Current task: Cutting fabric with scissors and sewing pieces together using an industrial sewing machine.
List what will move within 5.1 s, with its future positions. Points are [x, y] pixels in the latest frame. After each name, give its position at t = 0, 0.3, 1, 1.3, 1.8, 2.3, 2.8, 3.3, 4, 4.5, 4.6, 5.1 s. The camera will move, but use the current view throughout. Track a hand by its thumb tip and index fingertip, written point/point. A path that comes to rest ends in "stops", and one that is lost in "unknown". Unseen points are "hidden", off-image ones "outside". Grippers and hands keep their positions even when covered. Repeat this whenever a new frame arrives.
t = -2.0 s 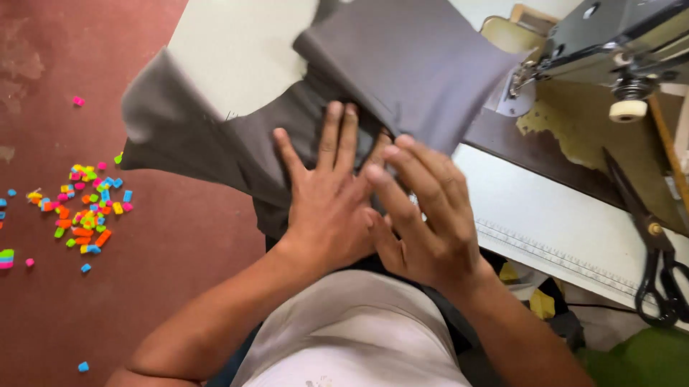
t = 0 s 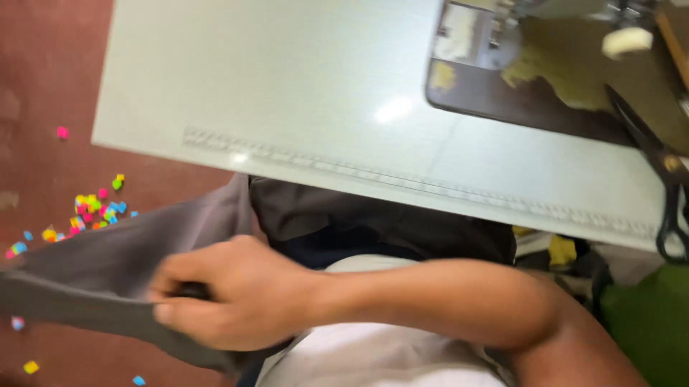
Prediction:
gray fabric piece: [151, 274] [111, 184] [307, 112] [308, 106] [302, 116] [288, 114] [307, 110] [322, 104] [326, 106] [313, 113] stops
left hand: [94, 246]/[99, 254] [80, 32]/[85, 27] [465, 77]/[447, 76] [438, 95]/[430, 95] [293, 79]/[304, 33] [149, 21]/outside [429, 161]/[448, 114] [430, 157]/[462, 106] [431, 158]/[460, 109] [433, 162]/[459, 111] [440, 160]/[458, 111] [457, 161]/[459, 109]
right hand: [168, 310]/[164, 309] [198, 185]/[192, 190] [444, 146]/[456, 120] [439, 147]/[450, 123] [436, 139]/[447, 106] [433, 143]/[441, 106] [486, 78]/[474, 60] [476, 74]/[481, 77] [474, 74]/[483, 80] [483, 68]/[508, 65] [551, 86]/[563, 59] [483, 103]/[465, 85]

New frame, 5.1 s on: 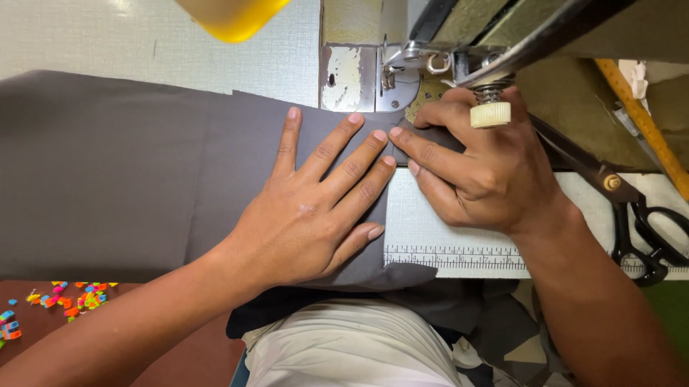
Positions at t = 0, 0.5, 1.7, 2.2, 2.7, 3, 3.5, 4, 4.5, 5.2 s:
gray fabric piece: [205, 183] [195, 176] [193, 170] [184, 174] [186, 175] [217, 193] [210, 205] [231, 201] [228, 189] [205, 199]
left hand: [387, 228]/[390, 163] [388, 197]/[392, 123] [386, 184]/[391, 112] [379, 184]/[385, 117] [377, 183]/[384, 118] [386, 324]/[370, 281] [325, 245]/[300, 253] [399, 330]/[381, 282] [377, 339]/[366, 287] [387, 211]/[400, 155]
right hand: [422, 152]/[397, 132] [398, 141]/[388, 108] [393, 148]/[397, 101] unknown

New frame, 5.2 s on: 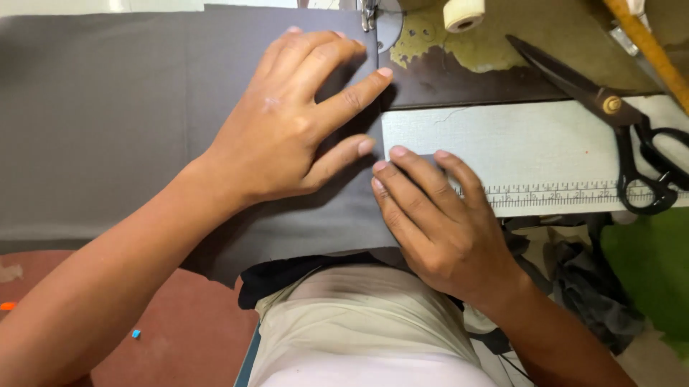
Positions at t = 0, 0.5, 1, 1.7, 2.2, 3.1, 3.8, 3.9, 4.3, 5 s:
gray fabric piece: [188, 134] [187, 117] [180, 98] [169, 78] [185, 135] [218, 118] [302, 43] [300, 54] [263, 81] [216, 93]
left hand: [372, 139]/[381, 81] [359, 111]/[370, 71] [346, 108]/[353, 68] [339, 83]/[352, 39] [346, 58]/[335, 18] [346, 37]/[337, 7] [378, 170]/[365, 113] [392, 193]/[374, 144] [395, 181]/[381, 164] [377, 157]/[369, 144]
right hand: [393, 201]/[376, 188] [388, 197]/[379, 188] [374, 181]/[371, 182] [378, 160]/[369, 160] [383, 157]/[371, 153] [375, 117]/[378, 130] [491, 153]/[482, 118] [485, 183]/[471, 164] [432, 206]/[429, 197] [381, 176]/[390, 122]

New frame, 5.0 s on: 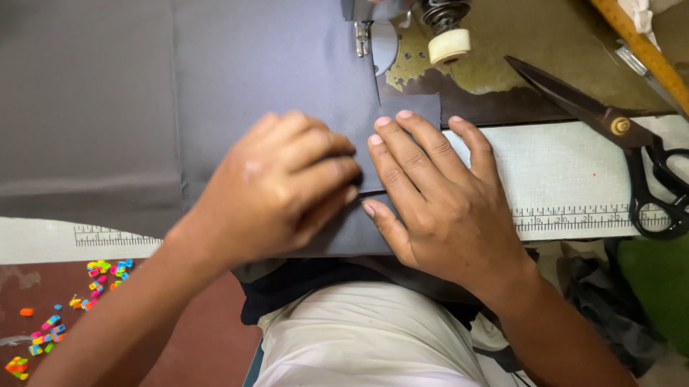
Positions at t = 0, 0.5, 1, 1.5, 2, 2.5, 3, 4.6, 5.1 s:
gray fabric piece: [194, 118] [176, 91] [186, 53] [163, 53] [215, 115] [127, 20] [157, 52] [214, 81] [208, 90]
left hand: [359, 180]/[351, 166] [360, 118]/[330, 55] [355, 114]/[323, 54] [354, 104]/[319, 45] [351, 67]/[361, 4] [343, 57]/outside [377, 75]/[348, 24] [377, 68]/outside [376, 72]/outside
right hand: [366, 197]/[375, 143] [362, 204]/[368, 150] [349, 198]/[361, 147] [345, 189]/[357, 139] [347, 162]/[355, 106] [350, 156]/[355, 94] outside unknown

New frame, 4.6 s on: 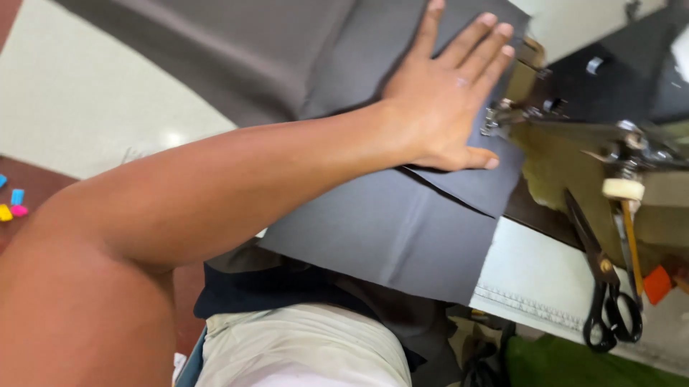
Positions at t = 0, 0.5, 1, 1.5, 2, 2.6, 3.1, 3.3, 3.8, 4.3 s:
gray fabric piece: [339, 86] [333, 91] [239, 172] [252, 134] [238, 167] [239, 171] [253, 178] [249, 184] [252, 180] [239, 177]
large black tailor's scissors: [605, 266] [605, 266] [605, 266] [605, 266] [605, 266] [605, 266] [573, 300] [563, 311] [534, 342] [467, 310]
left hand: [501, 163]/[511, 46] [499, 166]/[513, 53] [394, 297]/[430, 186] [380, 279]/[409, 239] [359, 345]/[378, 300] [373, 280]/[371, 269] [380, 244]/[403, 243] [387, 253]/[398, 248] [375, 244]/[380, 252] [372, 249]/[381, 255]

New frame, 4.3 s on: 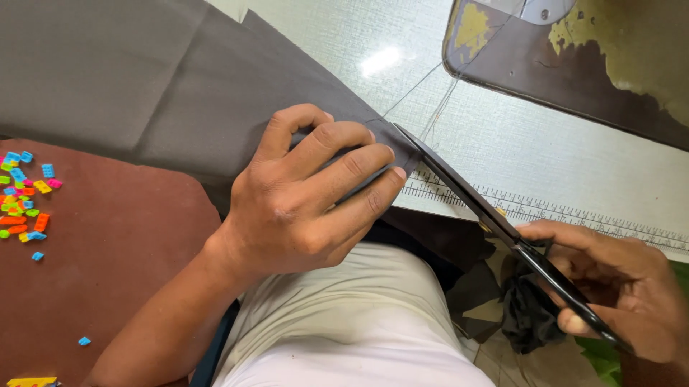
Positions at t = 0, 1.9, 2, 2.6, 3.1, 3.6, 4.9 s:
gray fabric piece: [178, 91] hidden hidden [343, 79] outside outside outside
large black tailor's scissors: [506, 230] outside stops

